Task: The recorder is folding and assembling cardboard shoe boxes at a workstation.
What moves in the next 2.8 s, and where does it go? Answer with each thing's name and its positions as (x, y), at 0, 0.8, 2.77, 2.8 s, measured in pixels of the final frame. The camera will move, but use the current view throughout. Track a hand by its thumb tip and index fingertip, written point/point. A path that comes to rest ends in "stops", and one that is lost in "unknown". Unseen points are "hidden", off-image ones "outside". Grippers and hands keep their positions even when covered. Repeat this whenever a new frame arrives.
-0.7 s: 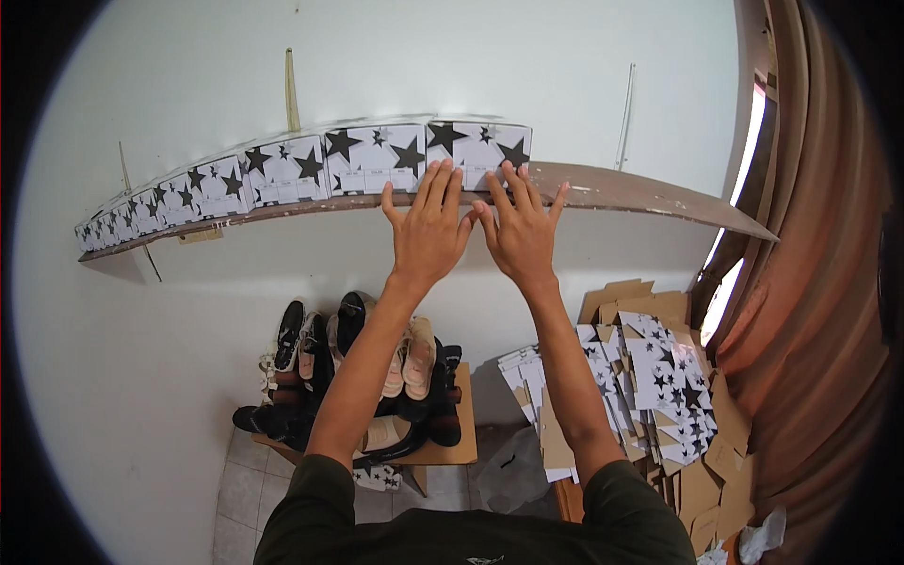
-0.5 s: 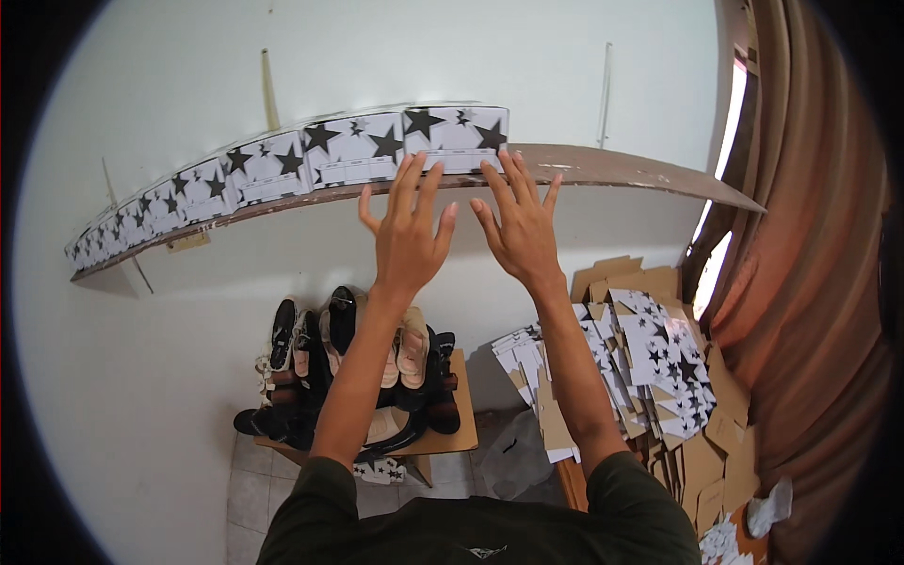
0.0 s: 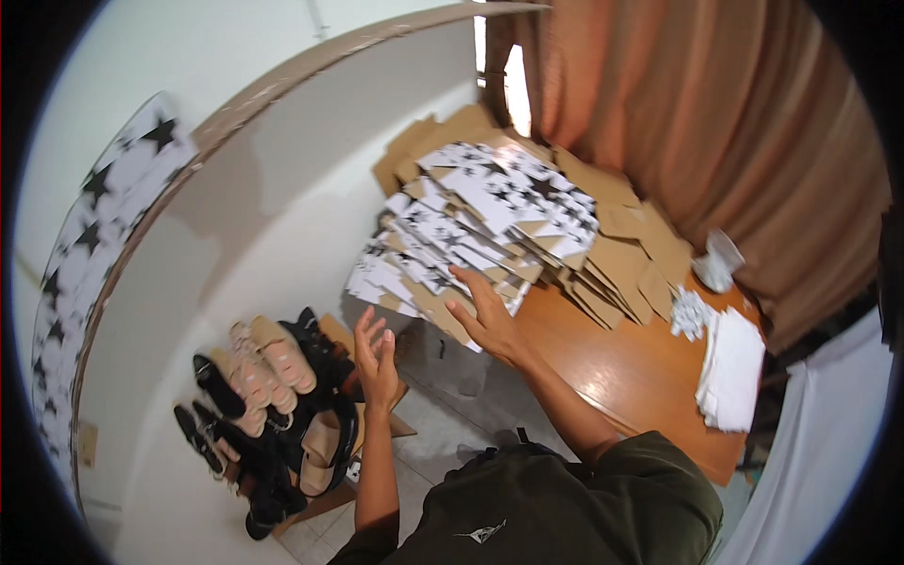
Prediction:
flat star-patterned cardboard box blank: (492, 184) (492, 184) (519, 169) (526, 163)
left hand: (389, 332)/(371, 310) (550, 346)/(533, 326) (533, 166)/(522, 147) (528, 172)/(515, 155)
right hand: (450, 304)/(455, 271) (594, 339)/(598, 321) (587, 178)/(588, 171) (595, 178)/(596, 172)

